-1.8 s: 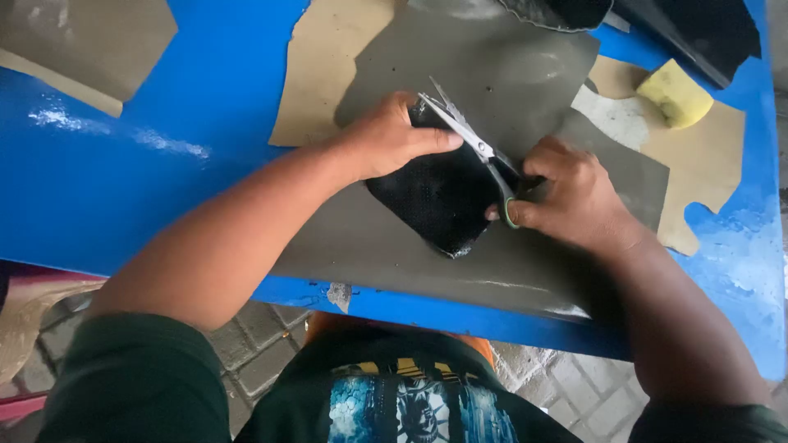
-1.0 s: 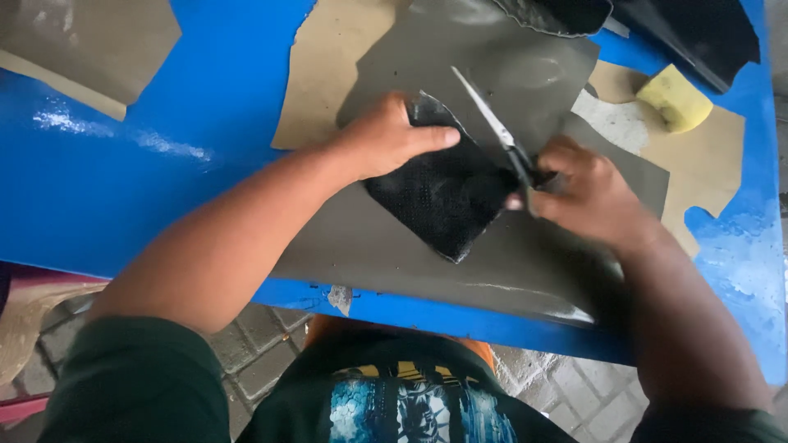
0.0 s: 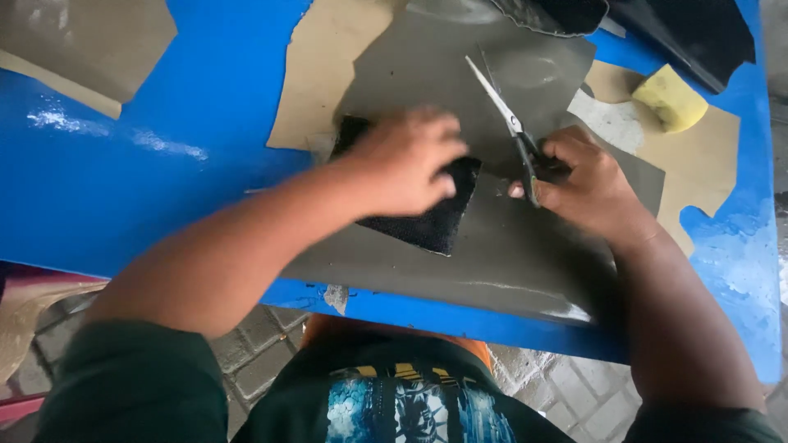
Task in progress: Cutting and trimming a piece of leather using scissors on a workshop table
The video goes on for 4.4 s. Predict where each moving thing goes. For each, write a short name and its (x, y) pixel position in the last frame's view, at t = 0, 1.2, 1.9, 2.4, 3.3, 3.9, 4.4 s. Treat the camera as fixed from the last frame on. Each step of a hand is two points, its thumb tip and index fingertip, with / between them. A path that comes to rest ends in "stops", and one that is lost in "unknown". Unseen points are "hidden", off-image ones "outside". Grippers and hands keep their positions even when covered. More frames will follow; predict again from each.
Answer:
black-handled scissors: (516, 128) (487, 158) (490, 153) (481, 158) (489, 163) (489, 159) (512, 151)
black perforated leather rectangle: (416, 209) (411, 184) (413, 185) (410, 191) stops
left hand: (445, 182)/(458, 151) (454, 120)/(451, 120) (438, 112)/(434, 130) (446, 116)/(444, 137) (452, 137)/(451, 130) (457, 130)/(451, 123) (446, 153)/(438, 132)
right hand: (512, 192)/(543, 162) (507, 218)/(521, 194) (503, 210)/(524, 196) (491, 216)/(517, 200) (505, 228)/(533, 207) (512, 210)/(526, 197) (522, 213)/(540, 197)

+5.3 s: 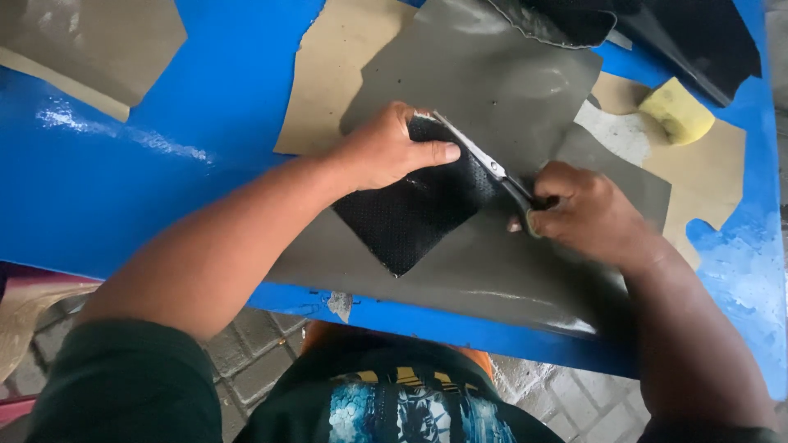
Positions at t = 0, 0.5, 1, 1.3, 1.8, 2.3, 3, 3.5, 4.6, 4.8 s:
black-handled scissors: (499, 171) (528, 184) (509, 182) (492, 184) (505, 159) (505, 152) (495, 155) (496, 154) (527, 159) (520, 161)
black perforated leather rectangle: (414, 197) (413, 188) (410, 194) (414, 211) (418, 216) (386, 197) (442, 169) (448, 183) (446, 138) (451, 150)
left hand: (456, 150)/(455, 147) (448, 138)/(450, 134) (450, 149)/(445, 150) (458, 172)/(452, 171) (461, 155)/(469, 156) (419, 148)/(398, 141) (440, 122)/(438, 114) (476, 154)/(459, 116) (418, 89)/(418, 81) (432, 106)/(429, 94)
right hand: (514, 229)/(546, 222) (559, 241)/(570, 218) (532, 237)/(556, 226) (515, 240)/(549, 220) (514, 212)/(528, 197) (509, 220)/(535, 198) (505, 212)/(522, 202) (500, 214)/(527, 205) (540, 218)/(569, 214) (535, 223)/(540, 210)

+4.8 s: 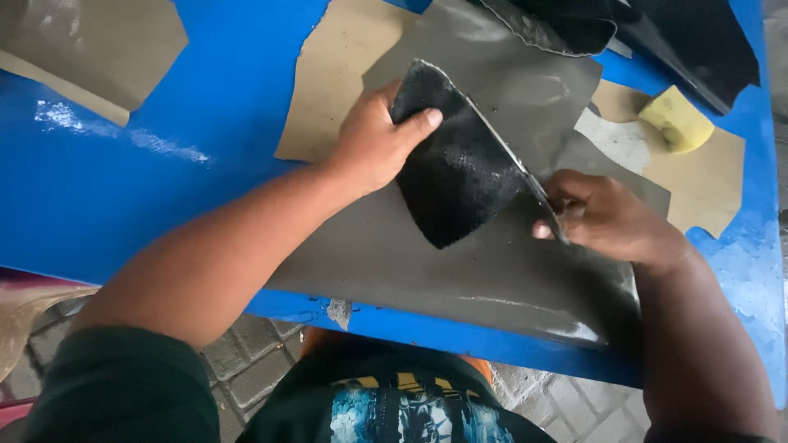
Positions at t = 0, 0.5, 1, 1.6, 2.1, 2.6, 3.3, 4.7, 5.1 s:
black-handled scissors: (522, 169) (516, 172) (508, 170) (529, 147) (509, 166) (489, 172) (486, 177) (502, 180) (495, 183)
black perforated leather rectangle: (453, 158) (458, 181) (455, 197) (408, 202) (381, 199) (414, 189) (410, 198) (423, 181) (425, 194)
left hand: (435, 113)/(432, 101) (451, 142)/(454, 132) (460, 161)/(464, 156) (370, 132)/(378, 120) (426, 164)/(420, 144) (449, 136)/(448, 134) (462, 154)/(453, 144) (450, 130)/(443, 144) (459, 148)/(430, 171)
right hand: (536, 230)/(541, 217) (527, 232)/(547, 222) (520, 234)/(532, 218) (523, 213)/(540, 206) (514, 233)/(529, 211) (497, 239)/(527, 218) (496, 228)/(515, 218) (514, 244)/(539, 227) (504, 244)/(528, 234)

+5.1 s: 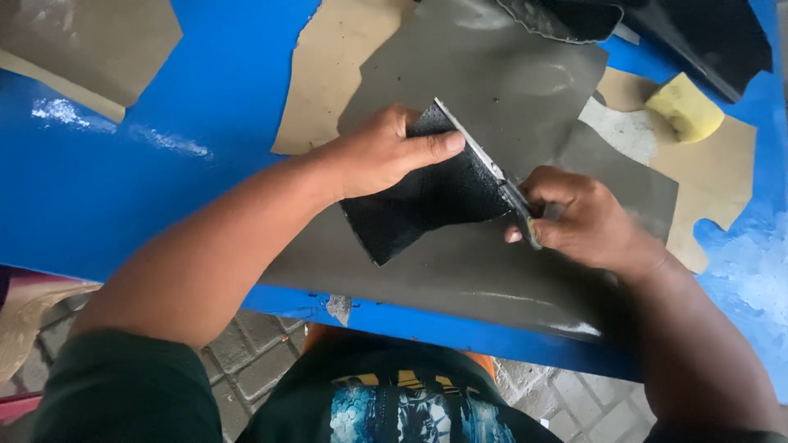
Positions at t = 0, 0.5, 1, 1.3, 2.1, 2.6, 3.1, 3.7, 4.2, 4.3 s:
black-handled scissors: (499, 175) (494, 177) (546, 119) (520, 135) (493, 163) (497, 163) (489, 164) (491, 161) stops
black perforated leather rectangle: (425, 187) (424, 204) (433, 156) (397, 178) (433, 181) (440, 185) (438, 192) (440, 196) (442, 201) (441, 203)
left hand: (460, 139)/(431, 163) (471, 163)/(484, 166) (431, 122)/(424, 125) (402, 80)/(378, 106) (448, 128)/(451, 112) (458, 115)/(435, 138) (470, 121)/(446, 142) (478, 128)/(461, 145) (482, 140)/(465, 157) (482, 141)/(464, 158)
right hand: (507, 237)/(532, 227) (505, 238)/(519, 220) (535, 183)/(565, 194) (517, 204)/(544, 186) (499, 226)/(523, 200) (496, 226)/(527, 206) (487, 220)/(521, 210) (489, 217)/(524, 207) (488, 220)/(520, 212) (491, 219)/(521, 213)

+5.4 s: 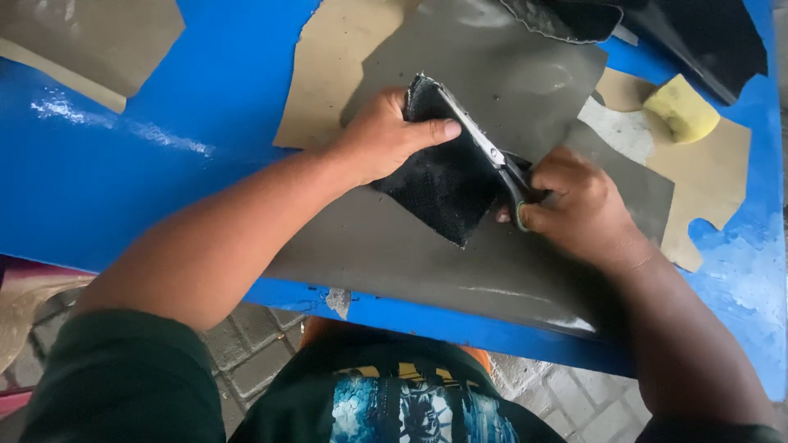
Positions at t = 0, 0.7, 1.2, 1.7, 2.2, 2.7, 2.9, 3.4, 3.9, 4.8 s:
black-handled scissors: (497, 159) (489, 162) (527, 132) (538, 109) (554, 155) (556, 179) (562, 170) (562, 168) (565, 184) (532, 184)
black perforated leather rectangle: (446, 166) (440, 185) (408, 190) (404, 199) (444, 163) (451, 162) (448, 158) (442, 158) (456, 159) (456, 183)
left hand: (455, 127)/(449, 125) (471, 153)/(461, 145) (390, 130)/(391, 117) (441, 173)/(428, 158) (461, 112)/(470, 112) (461, 119)/(461, 118) (458, 112)/(464, 109) (459, 112)/(465, 106) (460, 108)/(459, 109) (480, 143)/(450, 154)
right hand: (511, 208)/(529, 196) (496, 217)/(521, 201) (516, 201)/(548, 185) (527, 172)/(545, 175) (557, 213)/(580, 202) (580, 248)/(574, 232) (574, 235)/(572, 216) (574, 236)/(569, 223) (600, 250)/(578, 242) (542, 246)/(546, 229)

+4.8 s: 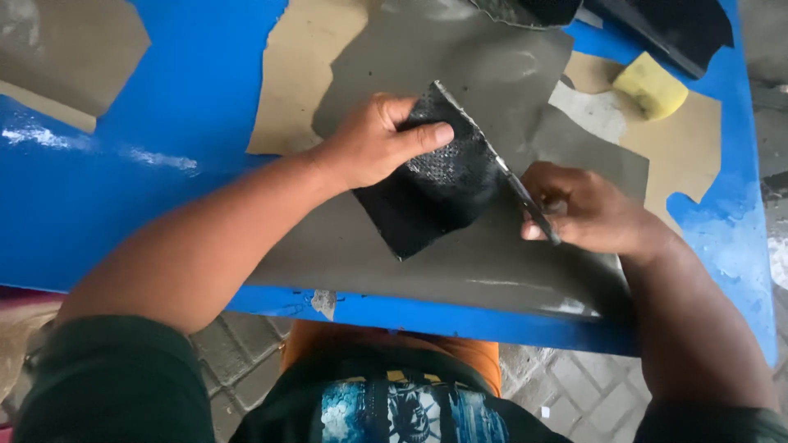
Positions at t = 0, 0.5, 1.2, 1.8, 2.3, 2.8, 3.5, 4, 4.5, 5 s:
black-handled scissors: (506, 171) (505, 166) (497, 165) (494, 168) (490, 166) (519, 126) (500, 146) (492, 154) (487, 158) (484, 153)
black perforated leather rectangle: (428, 175) (425, 178) (423, 185) (422, 190) (422, 196) (399, 164) (406, 165) (435, 169) stops
left hand: (448, 133)/(420, 146) (451, 134)/(416, 150) (451, 126)/(436, 146) (461, 134)/(421, 149) (462, 144)/(446, 162) (415, 103)/(414, 85) (412, 116)/(413, 107) (433, 115)/(443, 92) (438, 110)/(430, 127) (444, 110)/(438, 127)
right hand: (520, 231)/(525, 214) (519, 229)/(530, 213) (507, 227)/(542, 217) (501, 236)/(529, 219) (491, 231)/(532, 220) (514, 192)/(545, 191) (501, 212)/(524, 187) (494, 220)/(523, 200) (491, 220)/(525, 204) (485, 218)/(517, 205)

